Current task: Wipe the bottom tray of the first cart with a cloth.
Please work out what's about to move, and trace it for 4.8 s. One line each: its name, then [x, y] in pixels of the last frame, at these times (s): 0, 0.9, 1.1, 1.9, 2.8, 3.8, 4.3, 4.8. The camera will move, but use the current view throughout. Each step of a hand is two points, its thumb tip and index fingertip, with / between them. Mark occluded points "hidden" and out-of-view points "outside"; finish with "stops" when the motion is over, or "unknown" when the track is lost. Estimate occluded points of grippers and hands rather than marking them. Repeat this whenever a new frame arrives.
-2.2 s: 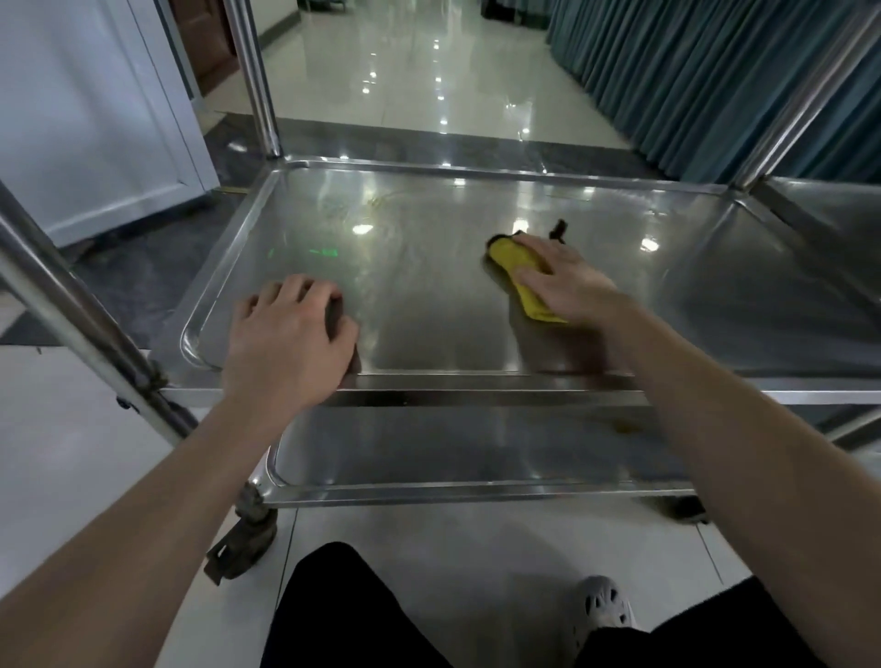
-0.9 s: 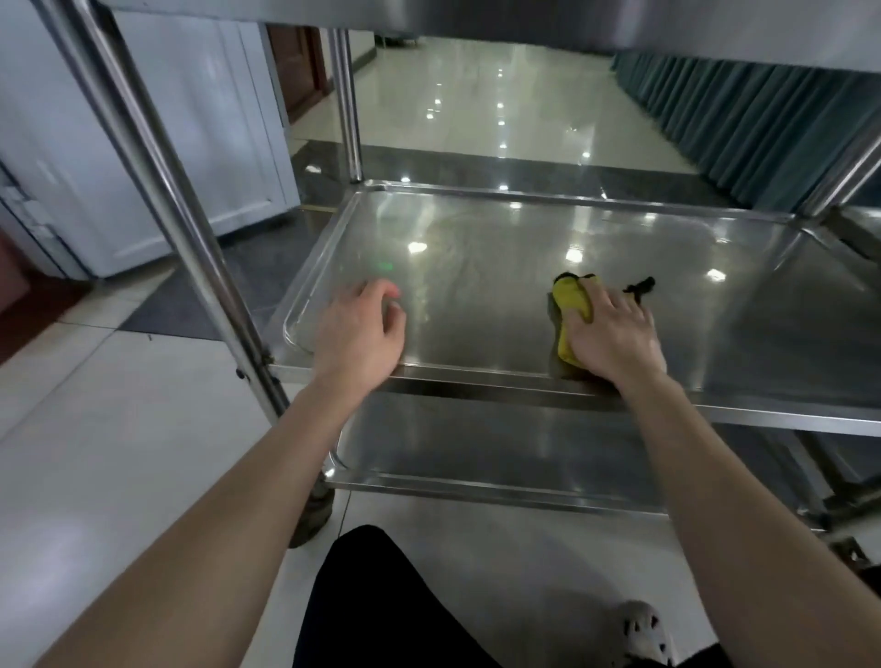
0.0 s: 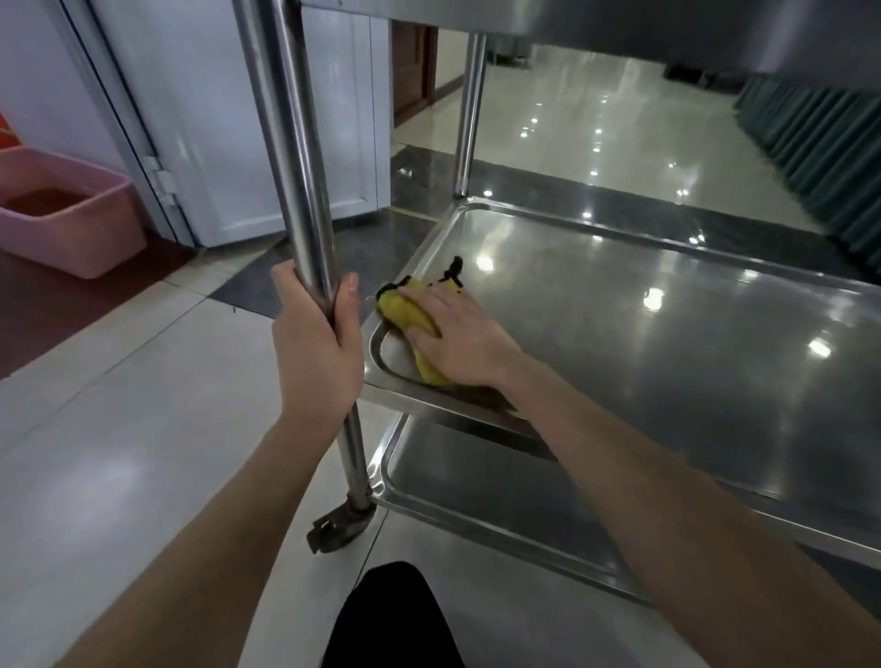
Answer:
yellow cloth with black trim: [423, 326] [488, 372] [419, 368] [411, 384] [766, 507] outside outside outside
left hand: [349, 275]/[323, 282] [351, 272]/[327, 281] [350, 280]/[326, 285] [355, 290]/[322, 304] [615, 448]/[614, 417] outside outside outside
right hand: [414, 324]/[408, 287] [471, 370]/[472, 336] [383, 371]/[417, 320] [383, 419]/[417, 364] [725, 542]/[755, 462] outside outside outside

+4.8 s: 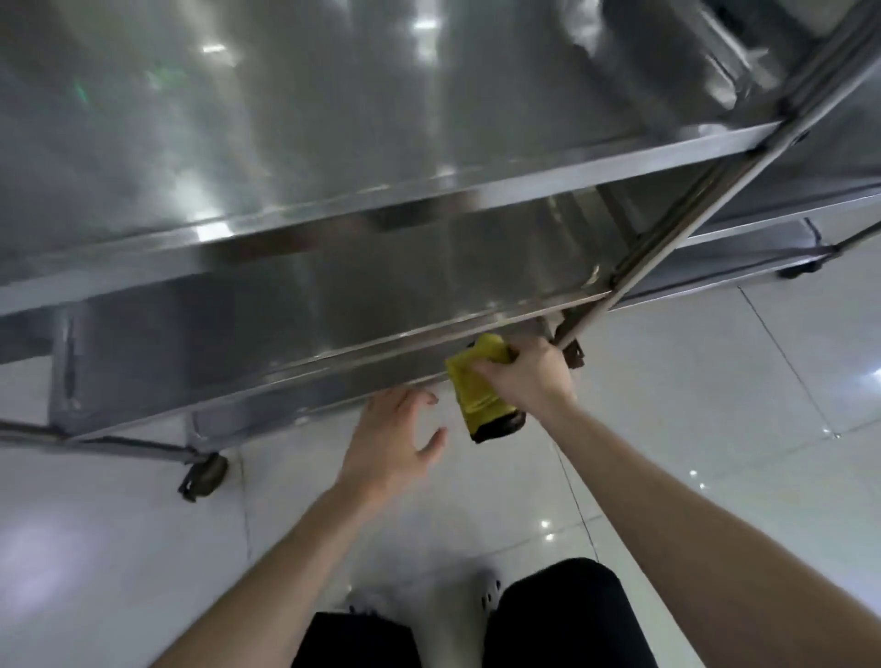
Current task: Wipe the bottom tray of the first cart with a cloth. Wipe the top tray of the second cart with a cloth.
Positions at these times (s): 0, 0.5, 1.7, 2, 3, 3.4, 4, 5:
yellow cloth with black trim: [485, 388] outside outside outside outside [427, 36] [464, 143] [472, 143]
left hand: [444, 429]/[431, 405] outside outside outside outside [460, 28]/[465, 30] [513, 64]/[542, 53] [538, 48]/[533, 70]
right hand: [471, 362]/[491, 366] outside/[59, 504] outside outside outside [408, 54]/[412, 57] [477, 126]/[496, 150] [497, 123]/[515, 148]

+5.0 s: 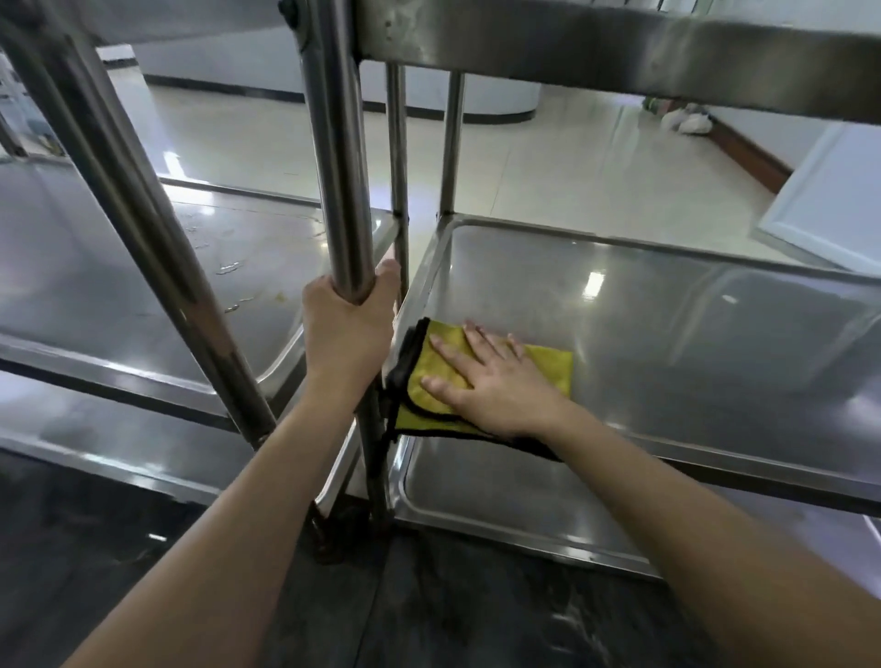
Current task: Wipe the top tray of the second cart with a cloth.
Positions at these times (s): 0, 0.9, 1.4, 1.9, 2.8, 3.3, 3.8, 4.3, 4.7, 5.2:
yellow cloth with black trim: [479, 386] [471, 325] [486, 298] [515, 283] [569, 400] [643, 442] [607, 303] [613, 315] [668, 416] [712, 383]
left hand: [390, 256]/[379, 299] [383, 262]/[375, 302] [376, 268]/[367, 316] [380, 272]/[362, 320] [383, 266]/[364, 296] [544, 354]/[528, 331] [543, 365]/[528, 337] [541, 366]/[526, 335] [542, 369]/[523, 335] [614, 370]/[592, 358]
right hand: [428, 376]/[433, 330] [421, 321]/[435, 283] [439, 295]/[450, 265] [472, 277]/[485, 252] [524, 401]/[511, 356] [596, 435]/[604, 379] [563, 295]/[582, 272] [569, 302]/[590, 279] [614, 408]/[617, 355] [667, 367]/[672, 327]

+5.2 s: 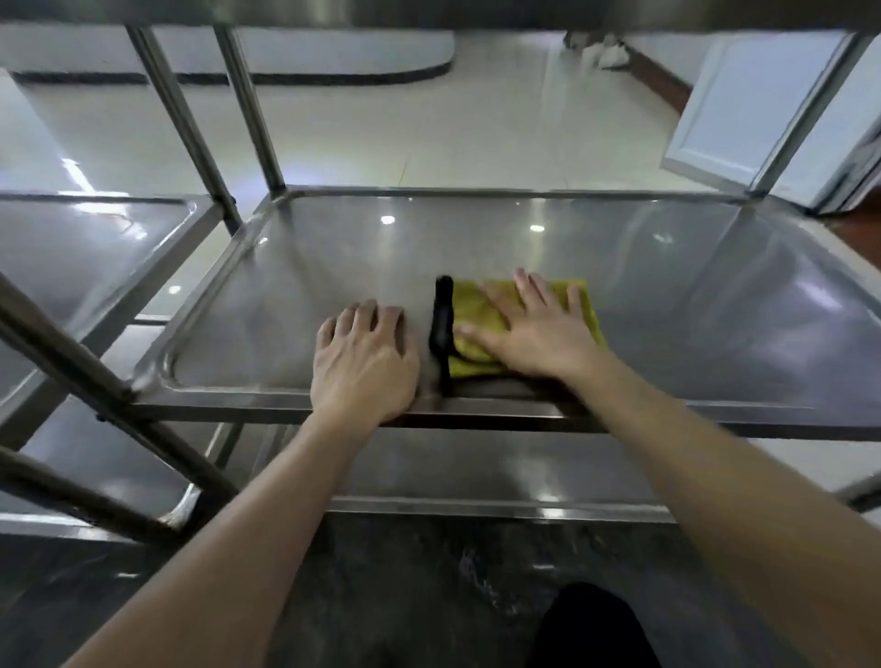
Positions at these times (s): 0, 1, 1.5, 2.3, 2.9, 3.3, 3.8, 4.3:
yellow cloth with black trim: [516, 328] [505, 333] [602, 340] [576, 249] [668, 283] [739, 387] [697, 273] [747, 331]
left hand: [410, 331]/[401, 321] [412, 338]/[399, 320] [491, 345]/[474, 333] [492, 341]/[474, 322] [490, 341]/[472, 325] [556, 326]/[519, 298] [638, 353]/[606, 315] [635, 355]/[601, 321]
right hand: [459, 320]/[485, 276] [449, 329]/[470, 282] [558, 322]/[561, 286] [543, 241]/[554, 220] [620, 275]/[635, 246] [695, 376]/[671, 330] [646, 264]/[669, 241] [669, 297]/[709, 272]

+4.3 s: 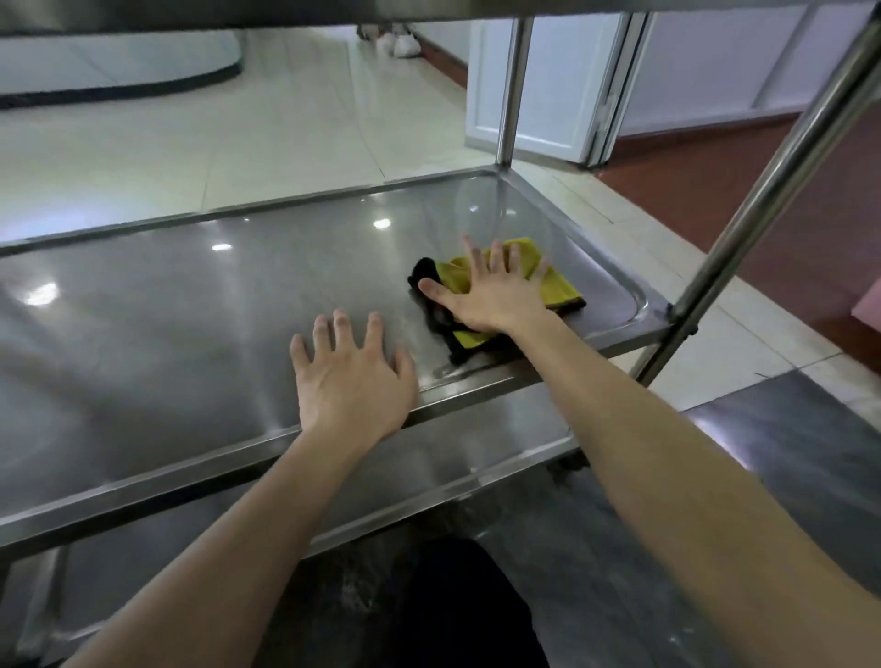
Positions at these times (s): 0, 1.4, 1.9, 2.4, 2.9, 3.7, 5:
yellow cloth with black trim: [498, 293] [535, 241] [537, 250] [522, 296] [437, 304] [495, 245] [427, 341]
left hand: [398, 346]/[372, 319] [447, 337]/[421, 313] [444, 337]/[419, 309] [455, 325]/[408, 283] [348, 354]/[325, 341] [355, 356]/[329, 343] [346, 355]/[324, 347]
right hand: [421, 282]/[463, 246] [475, 241]/[519, 213] [478, 264]/[512, 224] [477, 293]/[493, 252] [380, 299]/[385, 261] [439, 233]/[457, 208] [374, 337]/[378, 294]

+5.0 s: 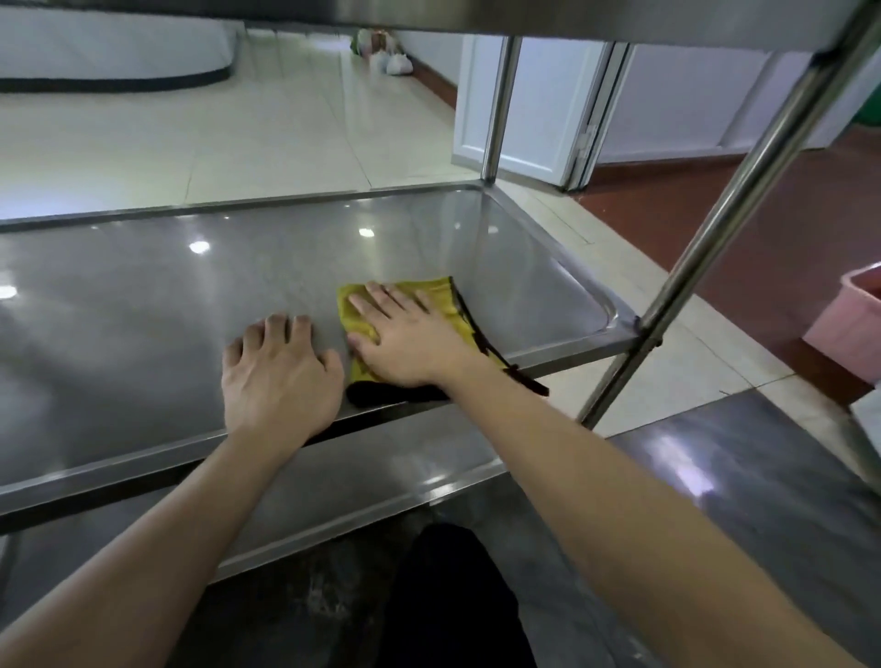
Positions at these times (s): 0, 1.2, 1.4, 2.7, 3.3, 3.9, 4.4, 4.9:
yellow cloth with black trim: [406, 339] [390, 379] [493, 343] [391, 272] [384, 297] [353, 339] [274, 356] [103, 351]
left hand: [326, 347]/[305, 340] [312, 341]/[308, 323] [240, 352]/[243, 317] [125, 376]/[123, 359] [91, 379]/[72, 386] outside outside outside
right hand: [355, 331]/[361, 291] [335, 364]/[337, 325] [442, 324]/[448, 289] [330, 257]/[360, 234] [320, 286]/[344, 256] [269, 331]/[318, 288] [184, 342]/[241, 302] [15, 349]/[37, 309]

